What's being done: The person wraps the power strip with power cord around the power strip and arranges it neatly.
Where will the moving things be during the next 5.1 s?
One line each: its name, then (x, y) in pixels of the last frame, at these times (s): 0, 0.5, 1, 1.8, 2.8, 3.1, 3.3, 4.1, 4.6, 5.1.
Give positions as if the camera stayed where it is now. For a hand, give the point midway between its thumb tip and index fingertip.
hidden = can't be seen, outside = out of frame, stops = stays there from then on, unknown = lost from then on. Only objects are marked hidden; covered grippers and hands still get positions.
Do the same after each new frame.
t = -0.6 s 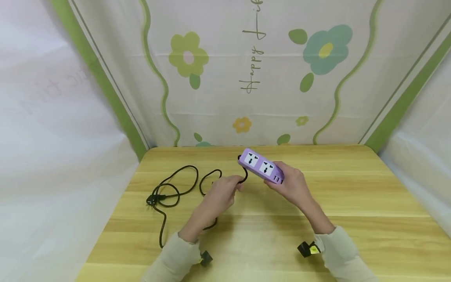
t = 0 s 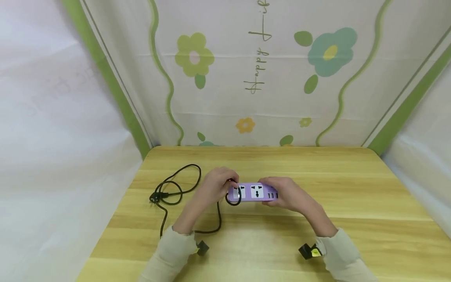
purple power strip with black cord: (254, 192) (255, 192) (276, 160) (266, 170) (248, 200) (253, 195) (257, 189) (269, 165) (270, 166) (256, 181)
left hand: (238, 185) (238, 180) (247, 185) (244, 192) (234, 187) (237, 183) (242, 182) (252, 188) (240, 192) (239, 188)
right hand: (261, 196) (262, 196) (283, 170) (275, 178) (257, 202) (261, 199) (266, 194) (276, 174) (278, 172) (265, 186)

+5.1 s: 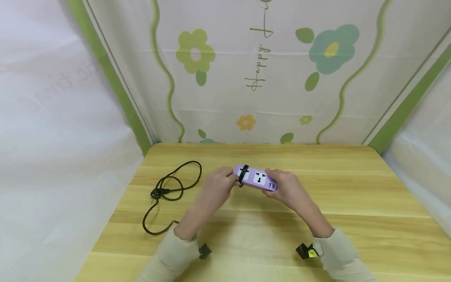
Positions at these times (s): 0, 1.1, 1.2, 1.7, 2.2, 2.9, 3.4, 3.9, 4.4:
purple power strip with black cord: (256, 178) (250, 194) (253, 191) (267, 168) (271, 163) (256, 176) (245, 197) (247, 206) (256, 195)
left hand: (239, 184) (238, 180) (240, 181) (251, 186) (244, 189) (241, 184) (238, 188) (238, 189) (247, 187)
right hand: (265, 183) (259, 198) (262, 195) (275, 174) (278, 169) (265, 182) (255, 202) (255, 210) (264, 199)

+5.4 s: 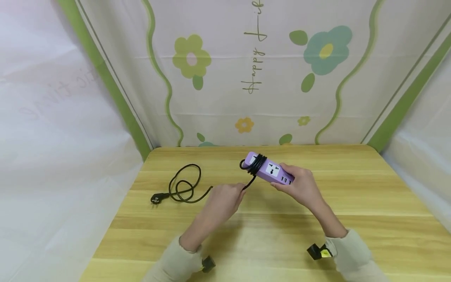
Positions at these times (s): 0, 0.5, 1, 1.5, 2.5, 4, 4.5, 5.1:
purple power strip with black cord: (269, 169) (262, 176) (249, 196) (247, 208) (269, 167) (247, 216) (252, 215) (264, 175)
left hand: (244, 193) (243, 190) (241, 189) (242, 189) (243, 201) (244, 200) (246, 201) (242, 202)
right hand: (277, 175) (271, 182) (259, 201) (255, 211) (274, 175) (258, 219) (259, 216) (273, 180)

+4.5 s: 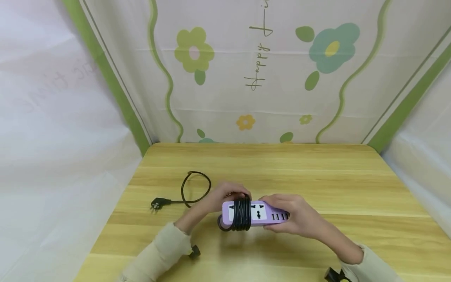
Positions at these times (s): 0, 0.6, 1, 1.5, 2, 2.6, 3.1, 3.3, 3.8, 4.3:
purple power strip with black cord: (254, 213) (266, 174) (270, 163) (260, 178) (249, 205) (252, 226) (262, 202) (268, 182) (276, 163) (262, 176)
left hand: (248, 199) (244, 200) (242, 202) (237, 194) (242, 191) (249, 202) (248, 208) (248, 203) (244, 200) (244, 194)
right hand: (262, 215) (276, 178) (278, 170) (269, 184) (259, 210) (261, 229) (272, 206) (278, 186) (283, 169) (270, 182)

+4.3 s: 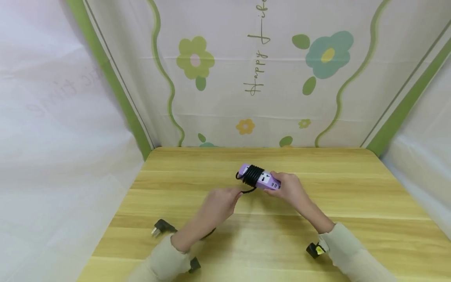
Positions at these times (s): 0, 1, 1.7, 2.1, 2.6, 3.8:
purple power strip with black cord: (260, 178) (244, 226) (258, 193) (259, 174) (267, 166) (243, 215)
left hand: (242, 195) (248, 200) (246, 206) (247, 203) (242, 204) (240, 183)
right hand: (269, 184) (255, 227) (265, 199) (266, 179) (274, 173) (253, 218)

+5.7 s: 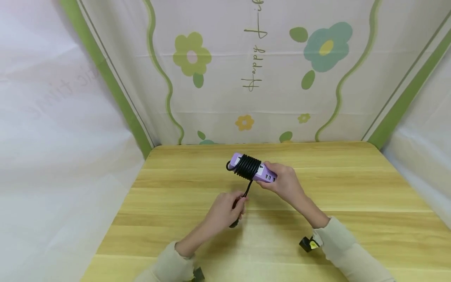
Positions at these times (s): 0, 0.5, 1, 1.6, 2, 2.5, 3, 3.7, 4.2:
purple power strip with black cord: (253, 168) (246, 187) (235, 210) (234, 218) (235, 213) (240, 212) (251, 204) (259, 200) (260, 199)
left hand: (247, 204) (239, 200) (242, 203) (245, 202) (247, 196) (251, 190) (239, 174) (236, 193) (237, 198)
right hand: (261, 174) (254, 192) (244, 213) (243, 220) (245, 217) (249, 215) (260, 209) (267, 202) (268, 202)

